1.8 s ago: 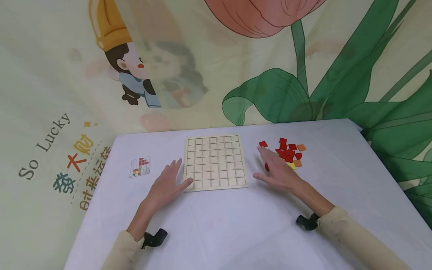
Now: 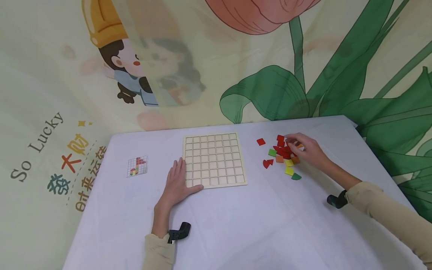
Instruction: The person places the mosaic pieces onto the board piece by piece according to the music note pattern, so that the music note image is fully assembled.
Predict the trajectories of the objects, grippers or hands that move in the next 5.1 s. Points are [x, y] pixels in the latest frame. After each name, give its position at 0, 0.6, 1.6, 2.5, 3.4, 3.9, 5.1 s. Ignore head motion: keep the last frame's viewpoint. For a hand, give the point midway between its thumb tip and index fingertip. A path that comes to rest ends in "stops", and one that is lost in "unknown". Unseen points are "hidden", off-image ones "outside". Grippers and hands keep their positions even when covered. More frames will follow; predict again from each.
red quarter-circle tile: [270, 162] [269, 161] hidden hidden [212, 184] stops
right hand: [286, 142] [266, 164] [265, 168] [217, 186] [211, 187] [211, 187] [213, 182]

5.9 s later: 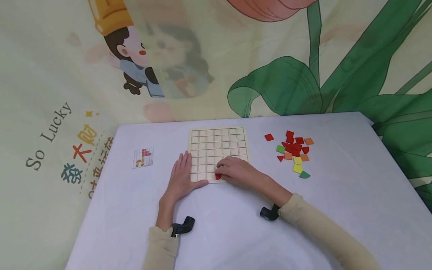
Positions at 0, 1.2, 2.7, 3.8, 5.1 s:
red square tile: [299, 140] [299, 140] [300, 140] [300, 139] [227, 143]
right hand: [219, 175] [309, 132] [299, 144] [299, 142] [224, 144]

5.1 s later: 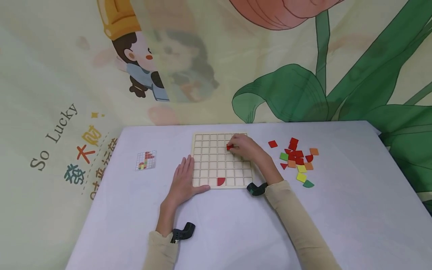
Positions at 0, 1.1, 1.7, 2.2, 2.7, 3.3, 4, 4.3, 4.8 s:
right hand: [227, 149] [228, 148] [259, 131] [282, 131] [309, 147] [312, 148] [295, 152] [293, 153] [291, 153]

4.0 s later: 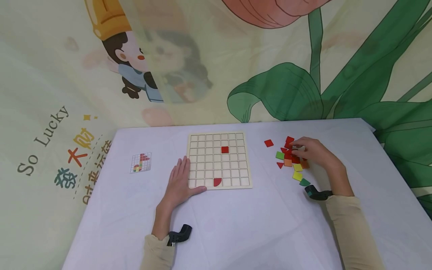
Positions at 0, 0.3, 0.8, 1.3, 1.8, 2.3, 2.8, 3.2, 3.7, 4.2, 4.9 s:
red triangle tile: [283, 149] [283, 149] [283, 149] [283, 150] [284, 151] [284, 150] [280, 146] [253, 140] [233, 141] stops
right hand: [290, 151] [289, 152] [286, 152] [283, 153] [282, 153] [280, 154] [277, 149] [249, 142] [229, 145] stops

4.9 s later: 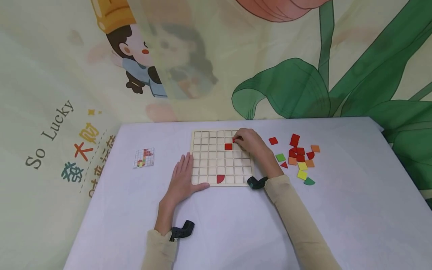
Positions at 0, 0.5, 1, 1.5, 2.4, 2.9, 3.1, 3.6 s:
right hand: [233, 141] [232, 137] [261, 151] [291, 151] [289, 168] stops

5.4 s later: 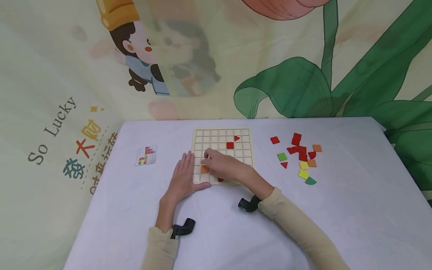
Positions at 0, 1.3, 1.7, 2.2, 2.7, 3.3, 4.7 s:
dark green quarter-circle tile: [311, 181] [311, 181] [309, 179] [301, 162] [301, 164] [278, 158] hidden
yellow square tile: [304, 165] [304, 165] [304, 165] [295, 159] stops
yellow square tile: [304, 174] [304, 174] [304, 174] [294, 167] stops
right hand: [204, 167] [305, 161] [308, 178] [299, 166] [299, 169] [277, 162] [204, 180]

